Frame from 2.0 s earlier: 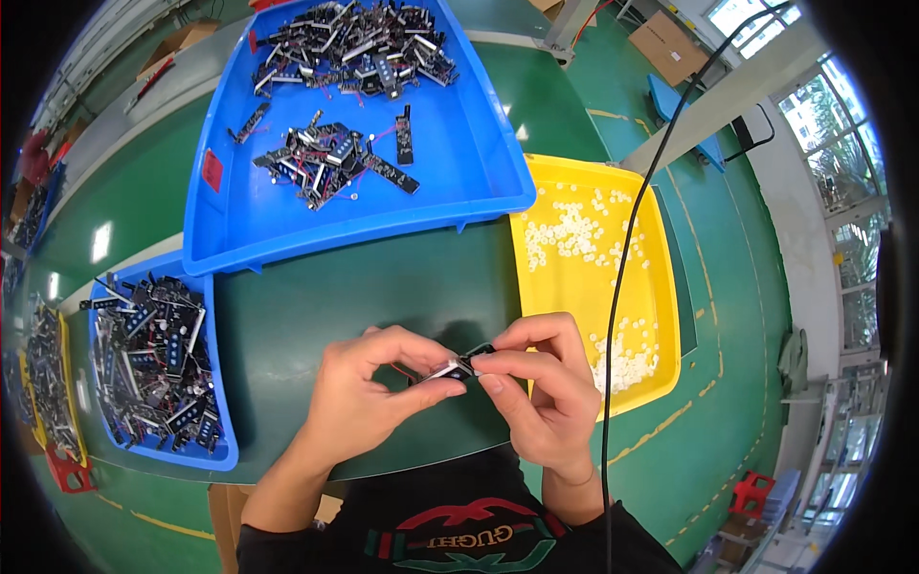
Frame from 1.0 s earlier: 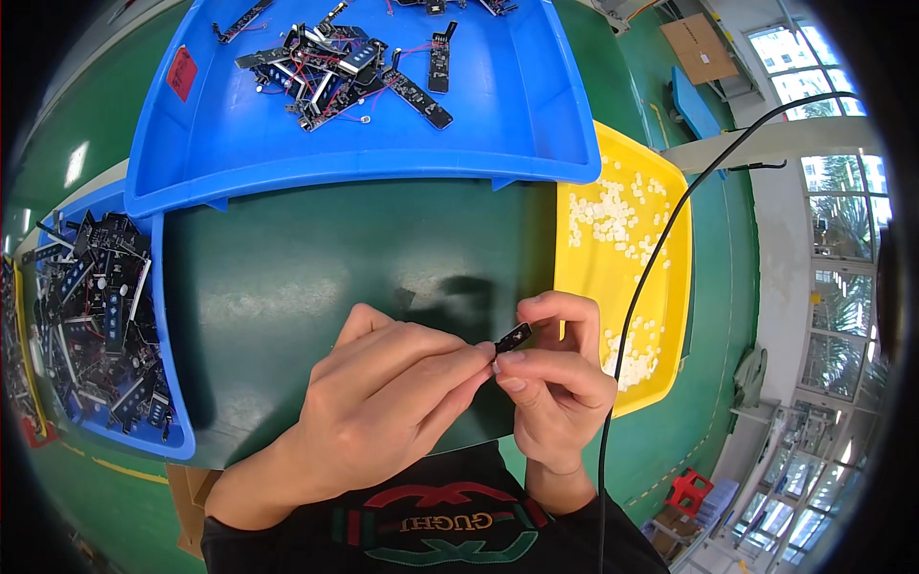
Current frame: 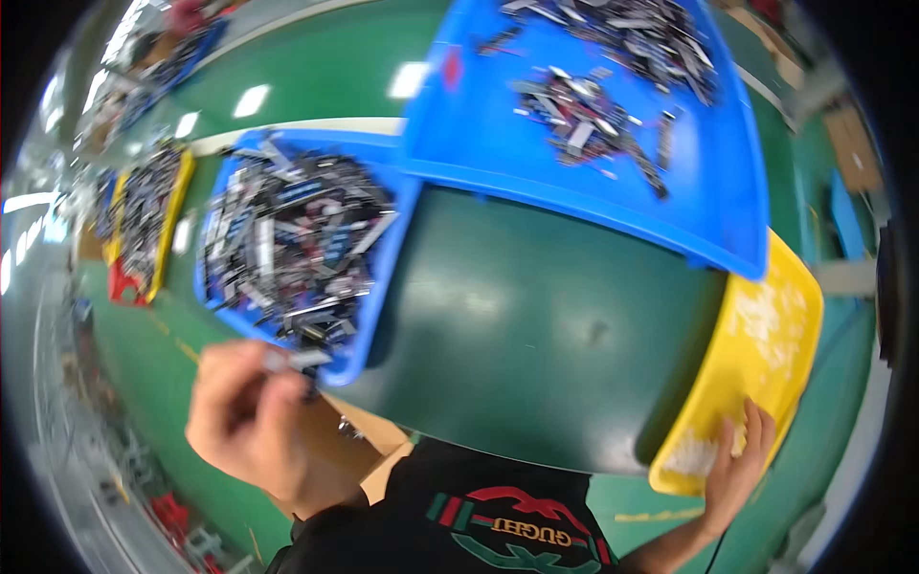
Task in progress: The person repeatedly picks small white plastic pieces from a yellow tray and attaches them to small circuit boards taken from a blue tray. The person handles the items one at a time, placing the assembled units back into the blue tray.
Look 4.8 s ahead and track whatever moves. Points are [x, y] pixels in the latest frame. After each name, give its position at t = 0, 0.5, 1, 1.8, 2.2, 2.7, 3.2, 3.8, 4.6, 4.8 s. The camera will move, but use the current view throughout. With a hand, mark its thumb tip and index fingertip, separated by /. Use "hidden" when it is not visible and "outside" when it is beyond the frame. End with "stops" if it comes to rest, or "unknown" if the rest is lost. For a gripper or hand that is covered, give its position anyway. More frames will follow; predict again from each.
black circuit board with wires: [649, 174] [649, 174] [649, 174] [637, 174] [576, 309] [579, 329] [579, 346] [516, 278] [553, 303] [569, 317]
small white plastic cap: hidden hidden hidden hidden [670, 406] [636, 381] [633, 390] hidden hidden [573, 403]
left hand: [294, 376]/[253, 341] [223, 227]/[209, 200] [578, 171]/[581, 145] [633, 109]/[633, 92] [593, 242]/[632, 249] [615, 341]/[615, 265] [618, 381]/[611, 298] [532, 294]/[508, 199] [585, 341]/[570, 234] [592, 360]/[590, 250]
right hand: [731, 426]/[748, 407] [726, 426]/[732, 415] [725, 436]/[737, 420] [733, 433]/[749, 422] [665, 416]/[686, 406] [631, 400]/[645, 372] [627, 401]/[647, 383] [565, 410]/[607, 370] [552, 446]/[553, 432] [576, 414]/[585, 405]

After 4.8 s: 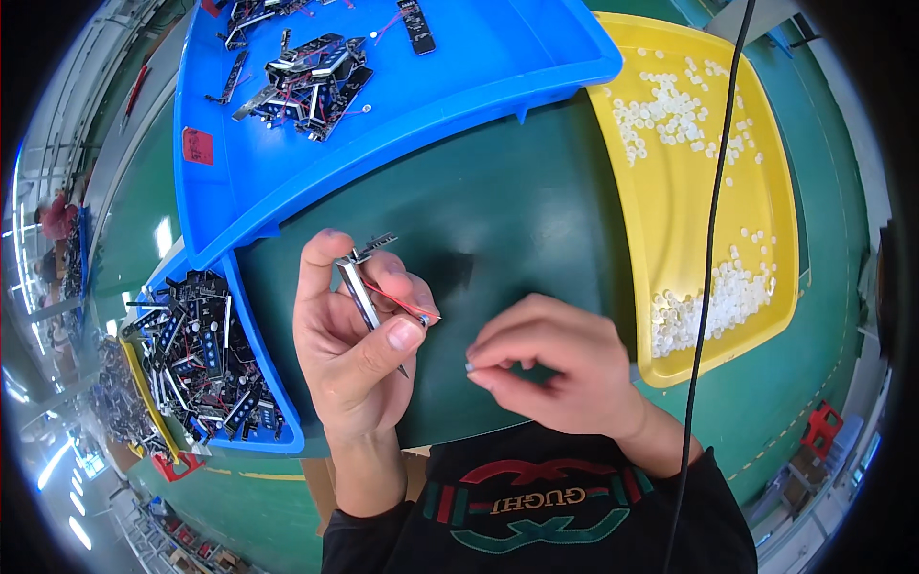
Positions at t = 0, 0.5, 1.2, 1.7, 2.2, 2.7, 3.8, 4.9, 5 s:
black circuit board with wires: [365, 300] [377, 305] [380, 311] [393, 311] [407, 309] [395, 322] [128, 425] hidden hidden
small white plastic cap: [470, 367] [467, 331] [469, 345] [466, 349] [469, 330] [474, 313] hidden hidden hidden
left hand: [408, 334]/[336, 216] [437, 347]/[363, 218] [449, 364]/[382, 231] [453, 358]/[390, 231] [460, 335]/[400, 235] [456, 324]/[385, 263] [122, 415]/[113, 399] [129, 283]/[114, 256] [213, 174]/[211, 148]
right hand: [487, 374]/[482, 365] [480, 347]/[475, 318] [481, 354]/[487, 338] [490, 380]/[495, 322] [493, 363]/[496, 314] [504, 357]/[515, 291] [708, 330]/[702, 287] [678, 334]/[685, 315] [680, 331]/[686, 314]

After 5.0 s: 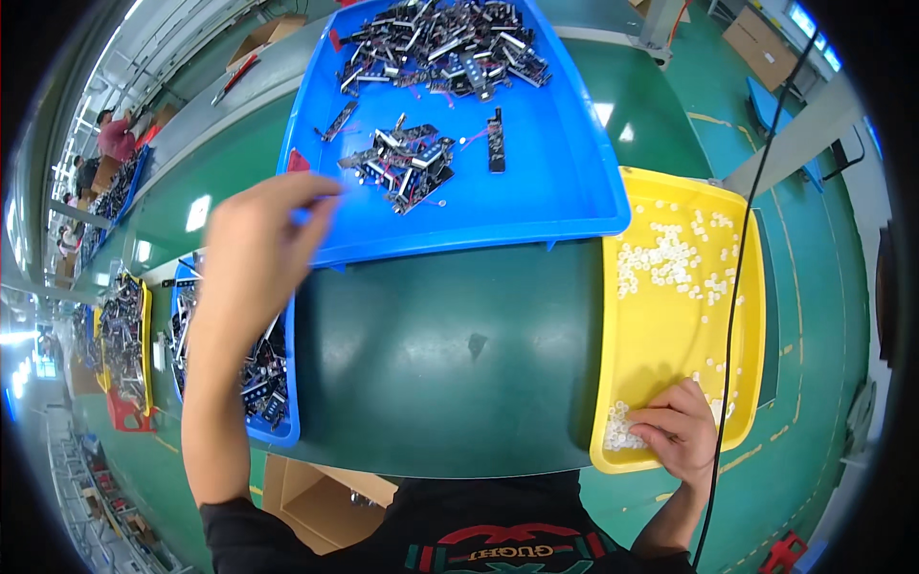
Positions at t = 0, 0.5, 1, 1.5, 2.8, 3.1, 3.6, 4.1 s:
black circuit board with wires: hidden hidden [347, 142] [551, 411] [534, 436] [531, 436] [527, 438] [528, 453]
small white plastic cap: hidden hidden hidden [609, 386] [549, 407] [548, 414] [542, 421] [539, 432]
left hand: [323, 209]/[326, 188] [429, 209]/[432, 198] [355, 87]/[372, 92] [528, 371]/[540, 357] [538, 417]/[533, 400] [536, 421]/[525, 401] [536, 427]/[535, 403] [536, 446]/[533, 425]
right hand: [635, 433]/[642, 420] [639, 425]/[646, 413] [656, 411]/[662, 396] [602, 398]/[616, 373] [551, 423]/[555, 400] [552, 426]/[550, 406] [543, 427]/[541, 408] [541, 437]/[538, 419]

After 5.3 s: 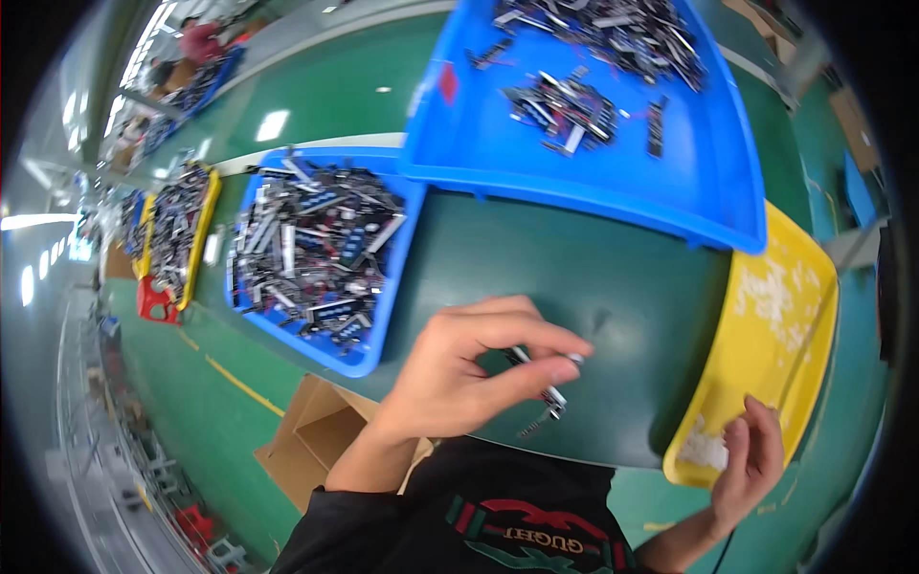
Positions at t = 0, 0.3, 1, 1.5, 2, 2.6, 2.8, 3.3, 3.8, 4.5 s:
black circuit board with wires: [543, 390] [250, 227] hidden hidden hidden hidden hidden hidden hidden hidden
black circuit board with wires: [655, 128] [655, 128] [655, 128] [655, 128] [633, 136] [698, 284] [708, 325] [707, 361] [711, 370] [681, 367]
small white plastic cap: hidden hidden hidden hidden hidden [720, 440] [726, 427] [710, 403] [702, 398] [705, 377]
left hand: [558, 371]/[564, 353] [298, 197]/[297, 190] [321, 142]/[314, 155] [554, 99]/[545, 85] [653, 127]/[632, 108] [688, 242]/[696, 225] [681, 297]/[701, 279] [694, 356]/[685, 335] [704, 376]/[682, 347] [697, 391]/[670, 340]
right hand: [731, 427]/[742, 405] [718, 438]/[726, 418] [693, 455]/[703, 440] [704, 445]/[714, 436] [705, 440]/[714, 434] [714, 445]/[731, 438] [715, 438]/[737, 423] [700, 416]/[724, 397] [692, 403]/[710, 378] [685, 380]/[717, 374]

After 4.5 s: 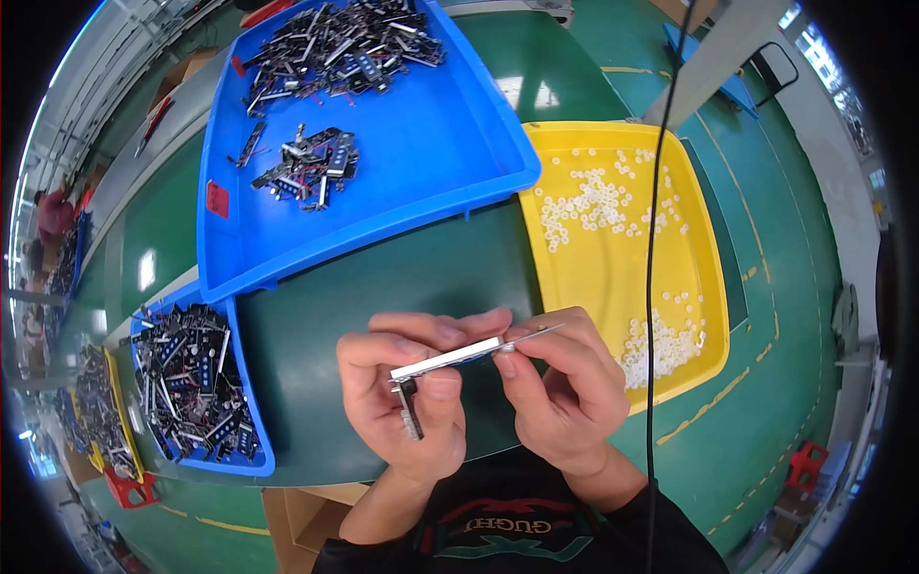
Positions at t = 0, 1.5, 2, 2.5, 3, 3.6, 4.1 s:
black circuit board with wires: hidden hidden [305, 142] [274, 152] [413, 299] [421, 317] [437, 331]
small white plastic cap: hidden hidden hidden hidden [530, 350] [508, 370] [527, 361]
left hand: [443, 386]/[411, 345] [183, 359]/[179, 351] [303, 143]/[285, 137] [227, 183]/[242, 168] [425, 370]/[400, 267] [447, 389]/[419, 292] [456, 404]/[437, 307]
right hand: [491, 358]/[514, 338] [621, 353]/[623, 317] [634, 367]/[639, 348] [636, 359]/[643, 355] [530, 366]/[537, 335] [502, 383]/[507, 354] [506, 362]/[527, 345]

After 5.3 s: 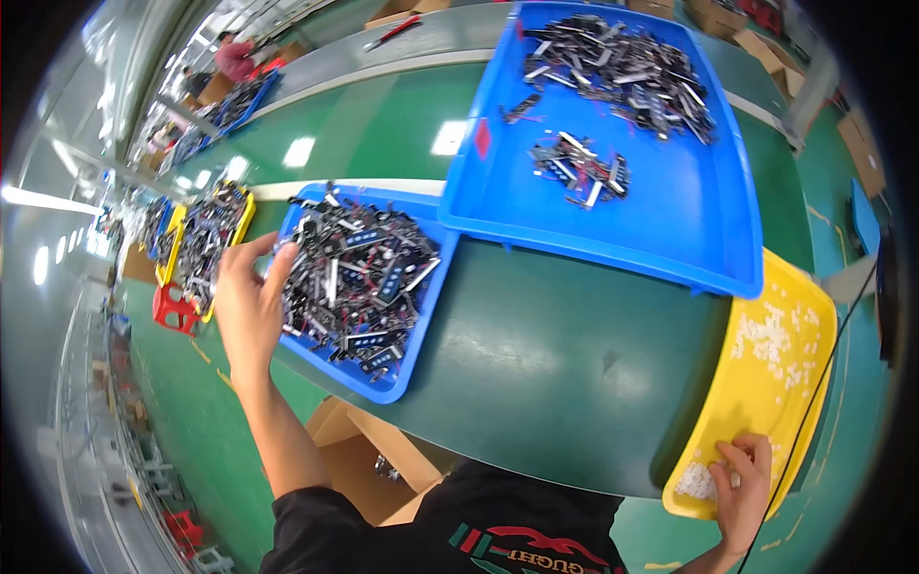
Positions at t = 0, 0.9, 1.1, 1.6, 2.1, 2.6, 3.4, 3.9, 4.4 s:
black circuit board with wires: hidden [558, 141] [579, 132] [610, 189] [675, 354] [689, 376] [653, 364] [636, 376] [656, 386]
small white plastic cap: hidden hidden hidden [720, 430] [683, 433] [661, 427] [664, 423] [666, 421] [667, 439]
left hand: [292, 252]/[275, 242] [566, 133]/[552, 122] [567, 105]/[557, 95] [587, 180]/[592, 163] [641, 350]/[650, 329] [653, 371]/[663, 345] [652, 416]/[648, 346] [653, 419]/[643, 361] [658, 431]/[658, 376]
right hand: [720, 470]/[729, 447] [730, 468]/[739, 458] [739, 463]/[749, 453] [715, 440]/[730, 433] [660, 446]/[691, 441] [641, 433]/[662, 439] [664, 423]/[686, 437] [650, 440]/[688, 410] [655, 448]/[681, 429]

